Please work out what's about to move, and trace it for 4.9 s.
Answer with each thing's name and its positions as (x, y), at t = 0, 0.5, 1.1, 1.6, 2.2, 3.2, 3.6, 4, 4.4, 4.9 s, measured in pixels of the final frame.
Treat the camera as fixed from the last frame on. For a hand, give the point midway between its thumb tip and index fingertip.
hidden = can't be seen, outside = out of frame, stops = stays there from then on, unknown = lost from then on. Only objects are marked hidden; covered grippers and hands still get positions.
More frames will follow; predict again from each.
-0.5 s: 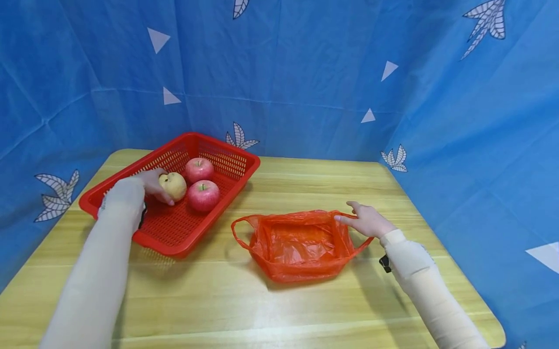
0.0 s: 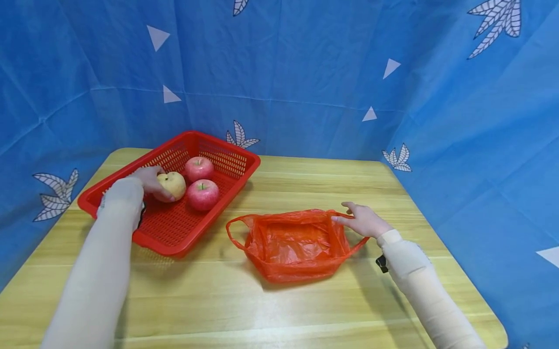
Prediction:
yellow pear: (170, 187) (185, 158) (285, 232) (278, 260) (272, 257) stops
red apple: (199, 170) (199, 170) (199, 170) (199, 170) (199, 170) (199, 170) (200, 169) (201, 169) (198, 155) (270, 159)
orange-red plastic bag: (296, 245) (292, 245) (289, 249) (289, 254) (289, 258) (289, 260) (290, 261) (290, 261) (289, 259) (285, 254)
left hand: (174, 188) (191, 163) (284, 233) (279, 260) (272, 187) (196, 153) (204, 165) (205, 167) (203, 153) (274, 160)
right hand: (339, 211) (336, 218) (332, 218) (332, 221) (331, 223) (331, 224) (328, 224) (326, 225) (327, 223) (322, 215)

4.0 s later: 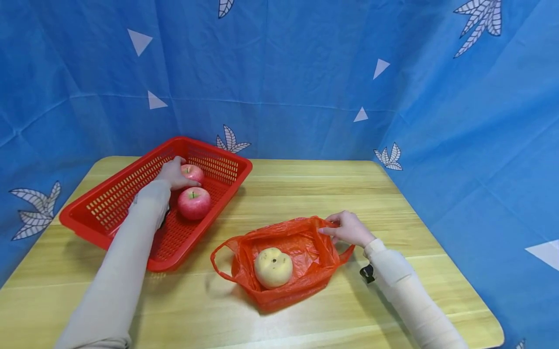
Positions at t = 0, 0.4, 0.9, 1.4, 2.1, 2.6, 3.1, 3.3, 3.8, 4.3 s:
red apple: (191, 175) (187, 161) (262, 164) (306, 234) (299, 251) (294, 249) stops
red apple: (194, 203) (194, 203) (194, 203) (194, 203) (194, 203) (194, 203) (194, 203) (194, 203) (191, 188) (198, 160)
orange-red plastic bag: (286, 263) (285, 262) (277, 254) (276, 257) (276, 257) (275, 255) (271, 250) stops
left hand: (195, 173) (193, 158) (267, 165) (309, 232) (306, 246) (267, 168) (203, 163) (201, 176) (200, 190) (205, 162)
right hand: (321, 228) (322, 226) (316, 218) (315, 219) (313, 221) (313, 221) (310, 216) (308, 216) (306, 216) (303, 213)

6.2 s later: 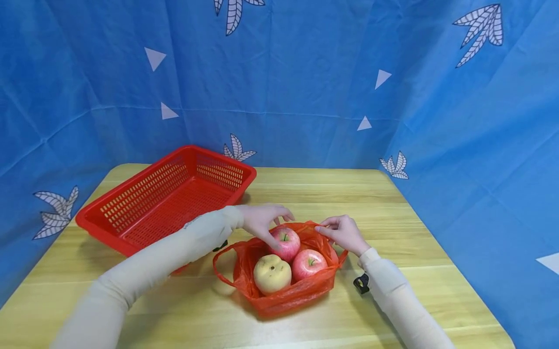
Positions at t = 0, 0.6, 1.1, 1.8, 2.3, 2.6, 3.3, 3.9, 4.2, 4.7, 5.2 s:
orange-red plastic bag: (286, 270) (285, 271) (288, 264) (277, 242) (281, 245) (293, 248) (285, 243) (286, 246) (284, 243) (280, 243) (280, 245)
left hand: (290, 234) (238, 257) (230, 231) (225, 176) (229, 175) (246, 182) (248, 231) (249, 224) (248, 202) (260, 194) (278, 208)
right hand: (319, 228) (321, 231) (344, 222) (354, 174) (359, 172) (371, 173) (335, 226) (335, 222) (343, 221) (309, 222) (293, 222)

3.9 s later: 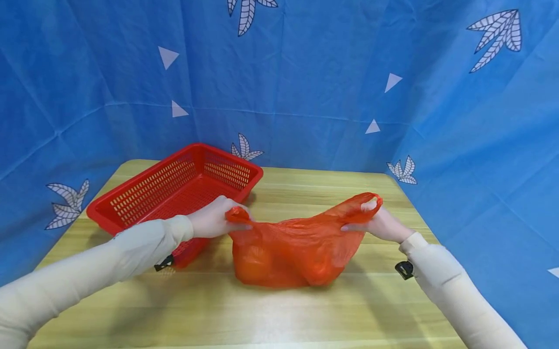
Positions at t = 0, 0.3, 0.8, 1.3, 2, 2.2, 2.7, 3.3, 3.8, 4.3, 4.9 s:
left hand: (256, 224) (256, 201) (268, 194) (285, 209) (292, 205) (285, 202) (286, 202) (283, 212) (288, 222) stops
right hand: (342, 224) (351, 224) (317, 223) (300, 223) (301, 216) (305, 202) (301, 212) (305, 219) (298, 221) (313, 203) (312, 215)

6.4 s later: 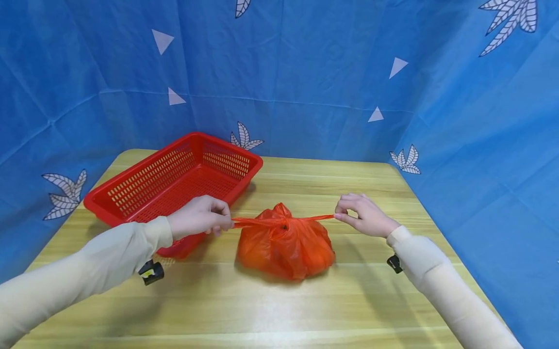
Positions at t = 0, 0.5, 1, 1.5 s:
left hand: (234, 226) (228, 229) (222, 230) (221, 230)

